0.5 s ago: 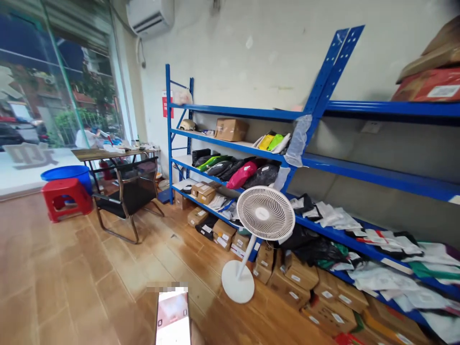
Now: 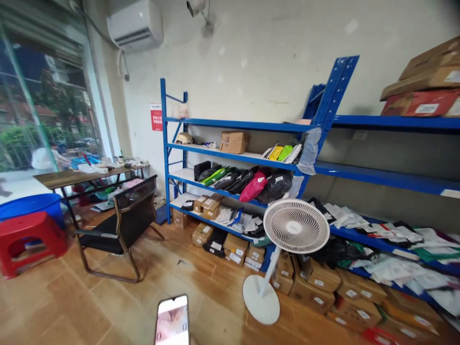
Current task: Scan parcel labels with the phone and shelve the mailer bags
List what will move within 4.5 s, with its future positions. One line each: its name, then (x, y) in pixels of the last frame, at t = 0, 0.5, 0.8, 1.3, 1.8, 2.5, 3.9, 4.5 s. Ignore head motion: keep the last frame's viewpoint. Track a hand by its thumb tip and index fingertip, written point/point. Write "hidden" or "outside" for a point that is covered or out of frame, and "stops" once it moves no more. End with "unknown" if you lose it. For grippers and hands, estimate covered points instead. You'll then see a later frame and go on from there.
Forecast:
smartphone: (172, 324) (168, 279) (176, 248) (174, 234) (168, 232) (159, 231) (161, 225) (158, 221)
right hand: (155, 332)/(156, 308) (171, 270)/(170, 268) (178, 240)/(177, 238) (179, 236)/(175, 228) (167, 226)/(172, 224) (162, 231)/(162, 224) (162, 228)/(164, 219) (152, 222)/(161, 215)

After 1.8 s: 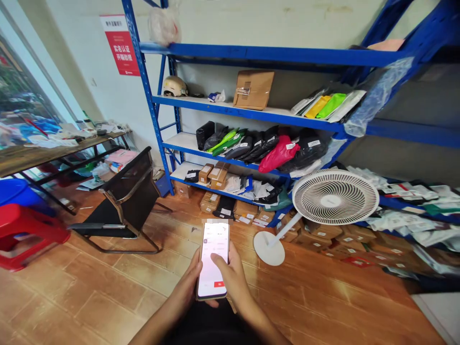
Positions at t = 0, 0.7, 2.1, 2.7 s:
smartphone: (214, 260) (200, 259) (196, 247) (188, 239)
left hand: (205, 259)/(206, 240) (188, 272)/(195, 238) (179, 273)/(194, 231) (171, 258)/(190, 223)
right hand: (212, 254)/(214, 243) (207, 264)/(199, 246) (203, 256)/(197, 235) (185, 250)/(189, 227)

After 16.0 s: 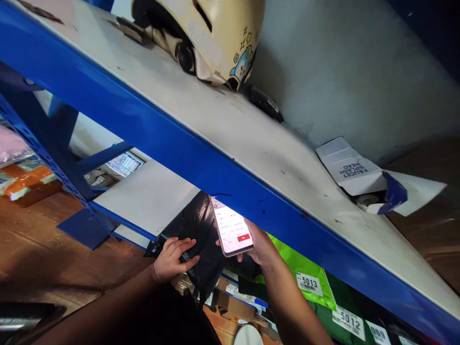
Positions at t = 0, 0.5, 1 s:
smartphone: (232, 225) (233, 227) (235, 234)
right hand: (241, 214)/(219, 218) (242, 217)/(222, 213) (245, 224)/(236, 213)

